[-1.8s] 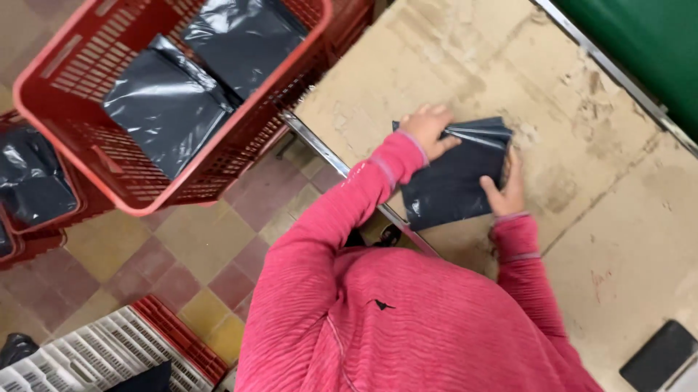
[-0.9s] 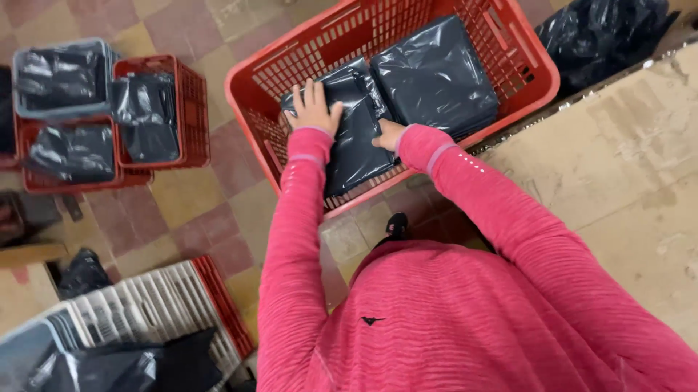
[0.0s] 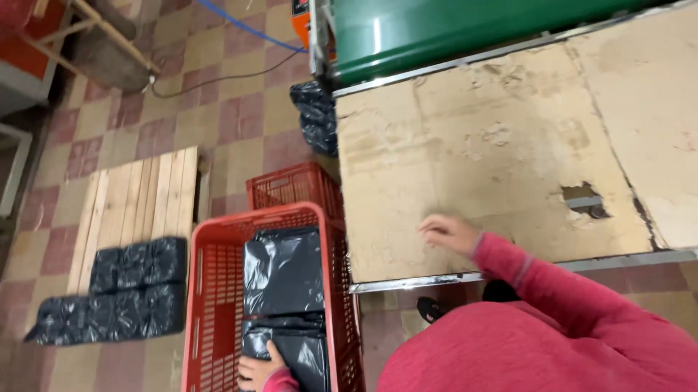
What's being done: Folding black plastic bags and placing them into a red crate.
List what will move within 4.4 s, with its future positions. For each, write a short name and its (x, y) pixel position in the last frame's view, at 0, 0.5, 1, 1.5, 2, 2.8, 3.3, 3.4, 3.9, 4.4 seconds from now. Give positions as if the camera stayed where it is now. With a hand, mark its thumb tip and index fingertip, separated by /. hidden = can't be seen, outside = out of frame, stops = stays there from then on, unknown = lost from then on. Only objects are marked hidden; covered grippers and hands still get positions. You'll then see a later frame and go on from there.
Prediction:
folded black plastic bags: (290, 355) (316, 334) (356, 302) stops
black plastic bag stack: hidden hidden hidden hidden hidden hidden hidden hidden outside (421, 42)
left hand: (269, 339)/(238, 362) (343, 283)/(326, 276) (534, 198)/(527, 194) (533, 198)/(526, 199) (532, 197)/(526, 199) (533, 190)/(529, 206) (448, 112)/(446, 115) (434, 105)/(432, 108) (407, 75)/(411, 84) (417, 73)/(410, 96)
right hand: (424, 237)/(418, 231) (560, 189)/(554, 184) (600, 170)/(605, 147) (603, 172)/(609, 149) (604, 171)/(609, 149) (599, 166)/(601, 147) (588, 70)/(583, 69) (586, 62)/(581, 63) (587, 17)/(565, 32) (608, 28)/(601, 39)

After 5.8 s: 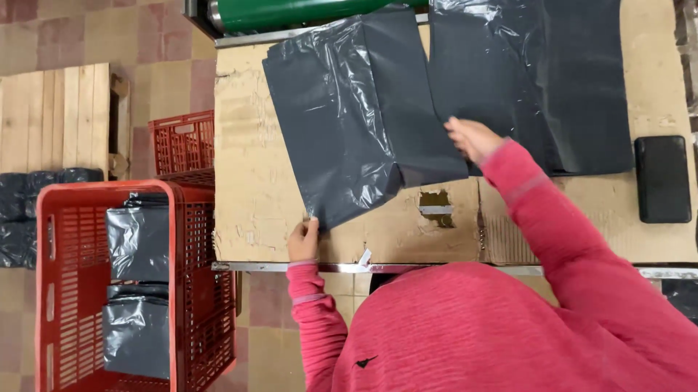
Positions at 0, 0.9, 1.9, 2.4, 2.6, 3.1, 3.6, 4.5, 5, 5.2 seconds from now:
black plastic bag stack: (354, 114) (360, 119) (365, 178) (370, 174) (365, 187) (343, 205) (291, 197) stops
black plastic bag stack: (529, 85) (529, 85) (529, 85) (529, 85) (529, 85) (529, 85) (576, 51) outside hidden (583, 60)
left hand: (315, 217)/(312, 223) (405, 166)/(389, 134) (281, 151)/(295, 156) (327, 238)/(325, 229) (340, 257)/(335, 252) (303, 204)/(292, 210) (434, 190)/(436, 155) (412, 173)/(421, 162) (383, 161)/(392, 148) (360, 37)/(393, 43)
right hand: (451, 121)/(448, 124) (424, 101)/(445, 76) (451, 188)/(434, 191) (366, 226)/(356, 212) (345, 246)/(343, 239) (418, 212)/(416, 206) (547, 126)/(593, 111) (613, 110)/(622, 93) (652, 188)/(654, 192) (607, 57)/(627, 74)

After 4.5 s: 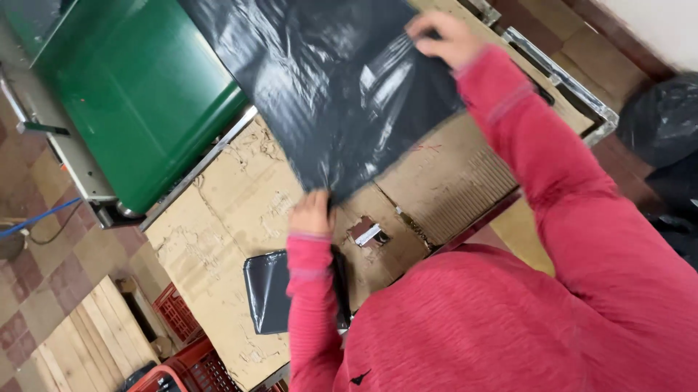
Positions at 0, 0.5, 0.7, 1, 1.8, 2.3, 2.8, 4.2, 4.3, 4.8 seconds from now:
black plastic bag stack: (273, 292) (273, 292) (273, 292) (273, 292) (273, 292) (273, 292) (273, 292) (273, 292) (273, 292) (207, 364)
black plastic bag stack: (333, 76) (326, 150) (304, 118) (318, 100) (326, 86) (381, 126) (385, 129) (319, 228) (264, 272) (264, 284)
left hand: (327, 213)/(326, 200) (261, 254)/(260, 240) (205, 158)/(238, 134) (290, 157)/(288, 160) (379, 124)/(372, 101) (276, 152)/(288, 148) (372, 211)/(364, 210) (287, 259)/(272, 263) (237, 287)/(228, 298) (237, 284)/(229, 287)
right hand: (421, 49)/(414, 34) (486, 91)/(487, 95) (384, 16)/(410, 14) (364, 19)/(374, 9) (342, 13)/(344, 2) (453, 88)/(445, 104) (391, 199)/(371, 181) (377, 195)/(362, 178) (322, 246)/(309, 229) (304, 276)/(306, 268)

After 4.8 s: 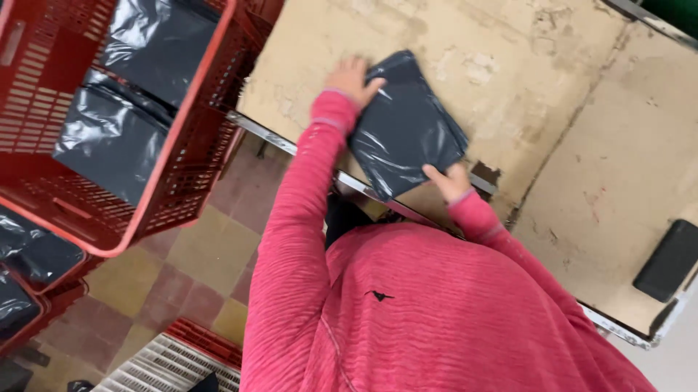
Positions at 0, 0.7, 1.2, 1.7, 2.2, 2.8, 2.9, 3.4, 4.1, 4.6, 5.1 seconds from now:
black plastic bag stack: (401, 131) outside (176, 17) (172, 47) (165, 48) hidden hidden hidden hidden hidden hidden
black plastic bag stack: (406, 124) outside (162, 3) (167, 23) (162, 27) (175, 56) stops
left hand: (385, 83)/(366, 67) outside outside outside outside (233, 59)/(217, 27) (311, 93)/(305, 65) (427, 149)/(420, 146) (422, 148)/(412, 149) (424, 150)/(414, 152) outside
right hand: (423, 167)/(424, 162) (265, 20)/outside (200, 9)/outside (170, 40)/(171, 19) (145, 86)/(132, 45) (436, 173)/(444, 164) (475, 184)/(485, 175) (518, 197)/(535, 190) (518, 200)/(534, 193) (517, 204)/(534, 196) (523, 207)/(537, 201)

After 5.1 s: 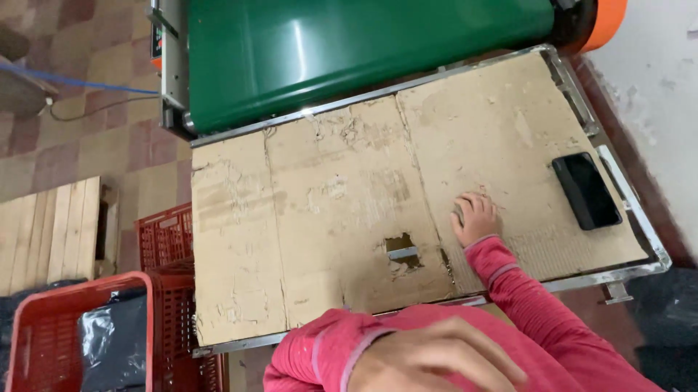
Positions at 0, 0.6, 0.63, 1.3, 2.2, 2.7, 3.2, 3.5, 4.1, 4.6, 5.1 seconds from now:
black plastic bag stack: outside outside outside outside outside outside outside outside (269, 44) (289, 126) (304, 221)
black plastic bag stack: outside outside outside outside outside outside outside outside (426, 36) (457, 123) (457, 123)
left hand: outside outside/(469, 386) outside/(482, 385) (430, 389)/(493, 364) (397, 389)/(473, 364) (310, 154)/(325, 156) (283, 129)/(287, 133) (274, 103)/(280, 107) (254, 110)/(264, 125) (240, 224)/(238, 218) (235, 220)/(237, 226)
right hand: (453, 213)/(456, 201) (451, 214)/(455, 201) (451, 214)/(455, 201) (451, 214)/(454, 201) (450, 213)/(454, 200) (441, 152)/(439, 146) (431, 90)/(423, 96) (430, 66)/(420, 73) (432, 71)/(436, 79) (357, 196)/(366, 162) (392, 241)/(377, 233)

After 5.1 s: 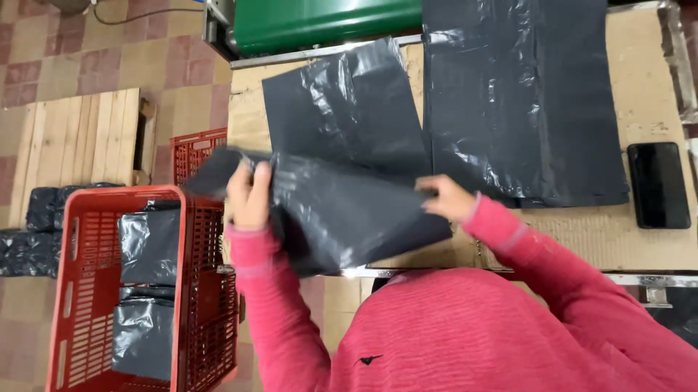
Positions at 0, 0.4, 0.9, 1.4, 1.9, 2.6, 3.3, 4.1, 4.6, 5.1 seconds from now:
black plastic bag stack: (338, 174) (344, 158) (342, 142) (350, 144) (353, 188) (342, 225) (310, 216) (291, 215) stops
black plastic bag stack: (518, 100) (518, 100) (518, 100) (518, 100) (518, 100) (518, 100) (518, 100) (504, 65) (570, 144) (481, 105)
left hand: (274, 163)/(275, 169) (300, 205)/(281, 209) (385, 166)/(370, 141) (315, 115)/(345, 117) (270, 168)/(283, 171) (341, 278)/(338, 275) (283, 202)/(263, 197) (447, 216)/(448, 165) (419, 240)/(419, 246) (379, 92)/(377, 98)
right hand: (422, 208)/(407, 197) (393, 152)/(399, 148) (392, 106)/(406, 104) (364, 69)/(368, 63) (431, 206)/(420, 210) (338, 283)/(335, 274) (525, 158)/(531, 156) (571, 121)/(583, 101) outside/(683, 184) (568, 73)/(588, 71)

